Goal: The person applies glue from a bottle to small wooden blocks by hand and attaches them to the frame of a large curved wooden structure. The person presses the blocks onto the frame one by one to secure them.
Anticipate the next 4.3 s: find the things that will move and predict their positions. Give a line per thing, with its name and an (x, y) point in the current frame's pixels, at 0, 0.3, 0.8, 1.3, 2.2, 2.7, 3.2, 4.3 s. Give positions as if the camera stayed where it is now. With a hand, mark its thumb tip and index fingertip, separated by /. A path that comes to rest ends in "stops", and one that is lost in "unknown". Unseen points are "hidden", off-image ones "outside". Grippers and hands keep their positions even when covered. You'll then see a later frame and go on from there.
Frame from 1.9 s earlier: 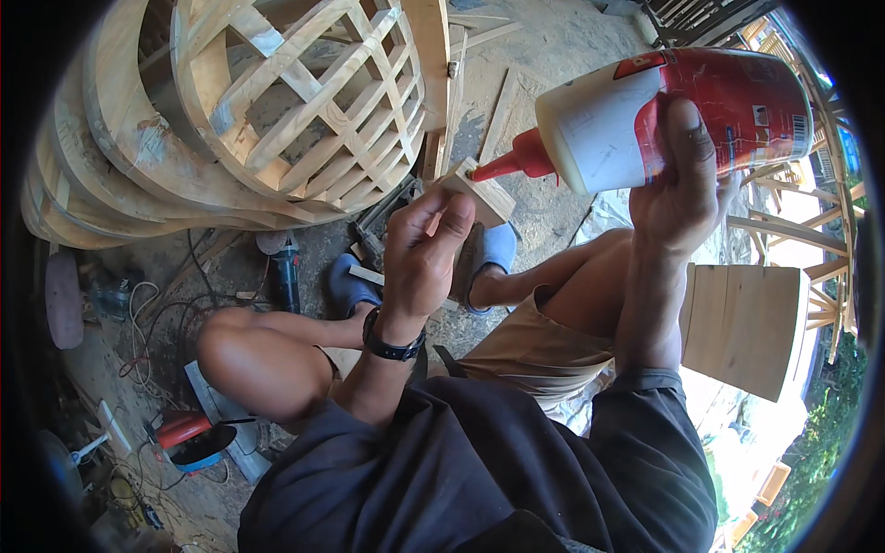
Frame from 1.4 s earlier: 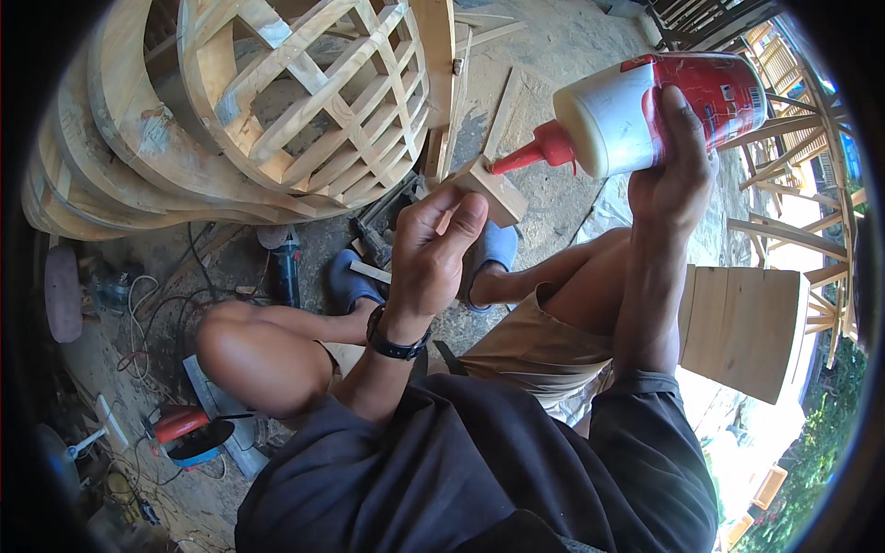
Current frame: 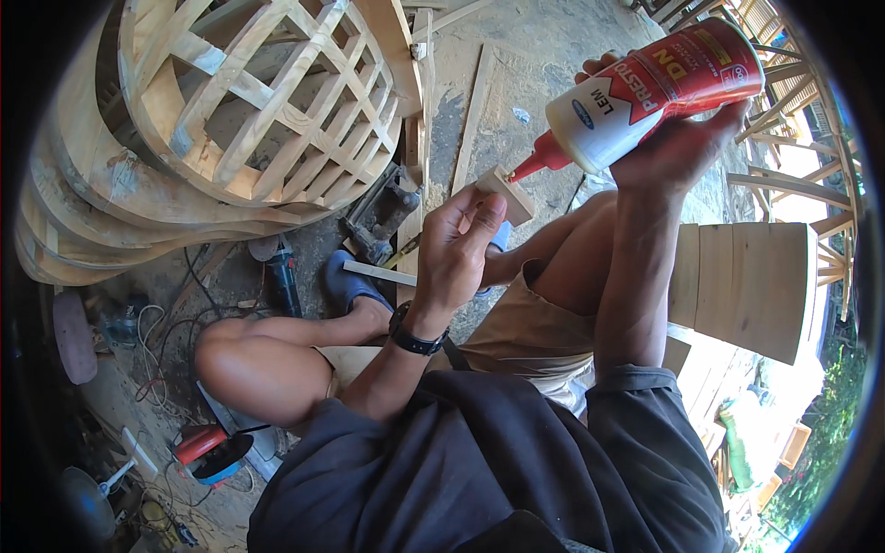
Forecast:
red and white glue bottle: (644, 93) (637, 100) (656, 130) (649, 127) (633, 124) (633, 107) (514, 81) (468, 156)
small wooden block: (506, 195) (498, 192) (511, 196) (508, 195) (494, 183) (464, 183) (464, 127) (442, 165)
left hand: (496, 194)/(514, 189) (495, 193)/(505, 189) (502, 195)/(517, 197) (500, 194)/(516, 188) (489, 190)/(502, 177) (448, 188)/(466, 168) (490, 127)/(487, 135) (473, 174)/(460, 173)
right hand: (744, 106)/(663, 32) (719, 91)/(645, 41) (739, 141)/(659, 90) (717, 129)/(657, 88) (693, 105)/(646, 93) (683, 82)/(654, 66) (530, 29)/(494, 38) (442, 36)/(446, 36)

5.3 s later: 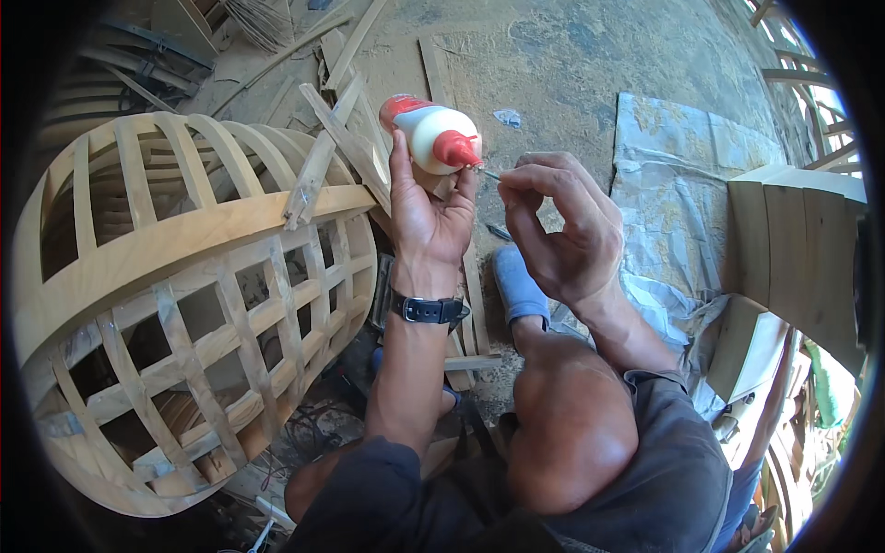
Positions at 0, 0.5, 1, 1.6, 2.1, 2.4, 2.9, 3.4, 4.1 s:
red and white glue bottle: (425, 130) (430, 128) (415, 133) (443, 136) (441, 136) (441, 138) (421, 142) (445, 143) (426, 147)
small wooden block: (437, 181) (439, 178) (427, 186) (446, 193) (447, 191) (447, 190) (429, 193) (451, 195) (441, 189)
left hand: (390, 134)/(430, 125) (397, 132)/(431, 125) (390, 136)/(418, 132) (410, 142)/(448, 141) (404, 138)/(441, 135) (404, 139)/(437, 133) (393, 143)/(419, 140) (412, 143)/(447, 143) (404, 143)/(432, 138)
right hand: (513, 194)/(514, 175) (509, 185)/(514, 162) (505, 196)/(504, 175) (521, 171)/(514, 160) (519, 192)/(516, 173) (510, 193)/(514, 171) (500, 168)/(489, 160) (512, 175)/(505, 161) (509, 187)/(511, 168)

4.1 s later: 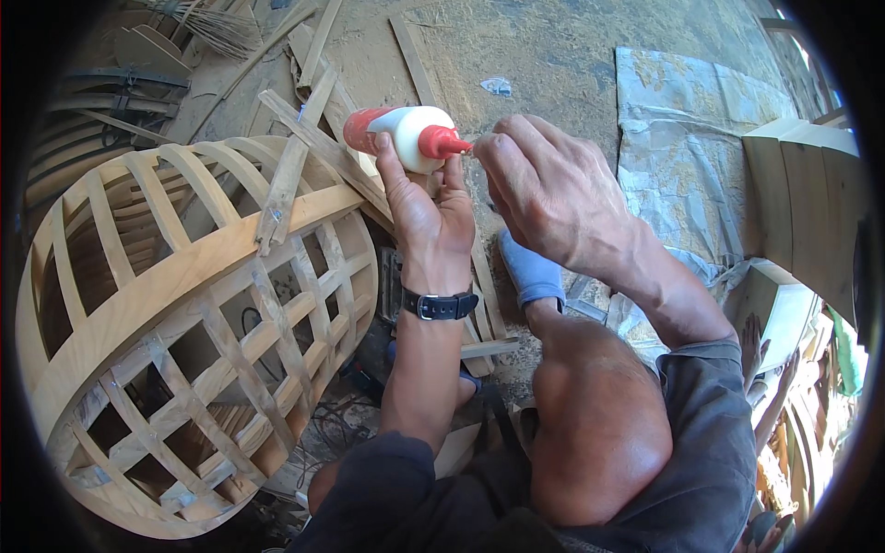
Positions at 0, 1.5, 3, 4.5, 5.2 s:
red and white glue bottle: (402, 137) (485, 145) (485, 143) (465, 146) (485, 145)
small wooden block: (426, 180) (458, 173) (463, 166) (446, 169) (462, 165)
small metal nail: (470, 151) hidden (489, 138) (460, 145) (489, 140)
left hand: (375, 137)/(409, 125) (490, 154)/(479, 146) (496, 151)/(467, 131) (481, 155)/(453, 133) (495, 150)/(466, 130)
right hand: (494, 175)/(493, 153) (497, 156)/(500, 143) (501, 129)/(503, 126) (473, 145)/(478, 140) (505, 145)/(505, 135)

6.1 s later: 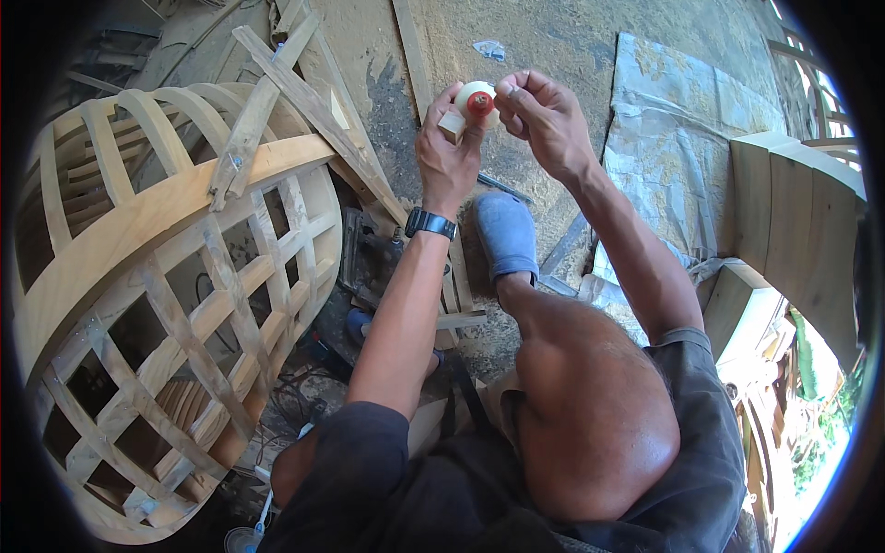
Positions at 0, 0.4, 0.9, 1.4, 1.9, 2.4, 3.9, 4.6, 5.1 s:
small metal nail: (498, 91) (494, 93) (488, 94) (483, 96) (481, 95) (479, 94) (486, 96) (493, 90) (525, 58)
right hand: (499, 87)/(493, 97) (493, 107)/(494, 100) (489, 97)/(498, 87) (507, 106)/(510, 100) (489, 97)/(500, 87) (491, 105)/(499, 94) (498, 101)/(506, 97) (505, 95)/(514, 91) (537, 60)/(534, 59)

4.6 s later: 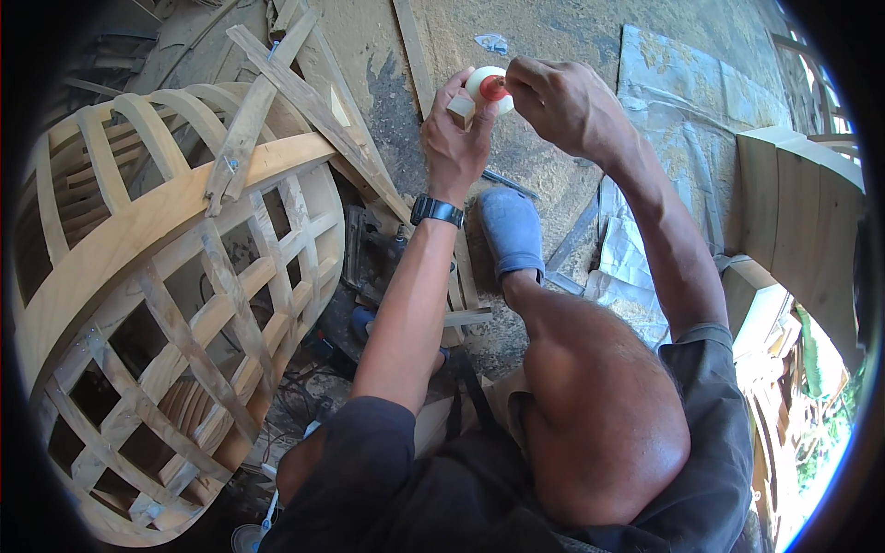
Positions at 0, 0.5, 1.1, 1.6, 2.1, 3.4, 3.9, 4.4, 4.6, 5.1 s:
red and white glue bottle: (488, 90) (487, 93) (486, 99) (477, 89) (679, 91) hidden hidden outside outside outside
small wooden block: (462, 108) (457, 113) (450, 116) (424, 137) (289, 545) (263, 396) (278, 218) (292, 161) (295, 159) hidden
small metal nail: (502, 84) (534, 52) hidden hidden hidden hidden hidden hidden hidden hidden
left hand: (497, 100)/(470, 75) (497, 104)/(465, 78) (490, 111)/(461, 88) (482, 120)/(445, 117) outside/(310, 550) (274, 413)/(258, 379) (279, 221)/(274, 207) (299, 160)/(291, 156) (293, 161)/(288, 159) (281, 162)/(273, 163)
right hand: (514, 90)/(524, 86) (546, 54)/(543, 53) (521, 92)/(510, 114) (503, 50)/(480, 55) unknown

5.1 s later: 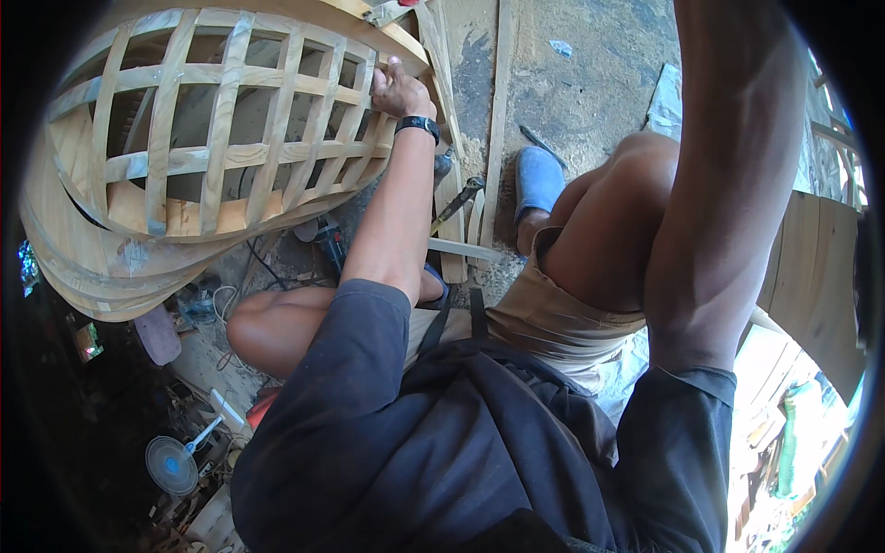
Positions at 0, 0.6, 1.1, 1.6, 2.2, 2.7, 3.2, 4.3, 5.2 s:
red and white glue bottle: (409, 3) outside outside outside outside outside outside outside outside
small wooden block: hidden hidden hidden hidden hidden hidden hidden (451, 63) (443, 139)
left hand: (390, 58)/(379, 64) (394, 64)/(397, 68) (384, 68)/(376, 69) (381, 67)/(372, 69) (385, 66)/(379, 65) (382, 68)/(379, 64) (385, 66)/(374, 61) (448, 72)/(448, 56) (452, 161)/(425, 107)
right hand: (798, 209)/(694, 94) (784, 205)/(715, 129) (781, 187)/(719, 122) (772, 187)/(708, 127) (770, 186)/(706, 127) (769, 181)/(701, 127) (770, 178)/(701, 121) unknown

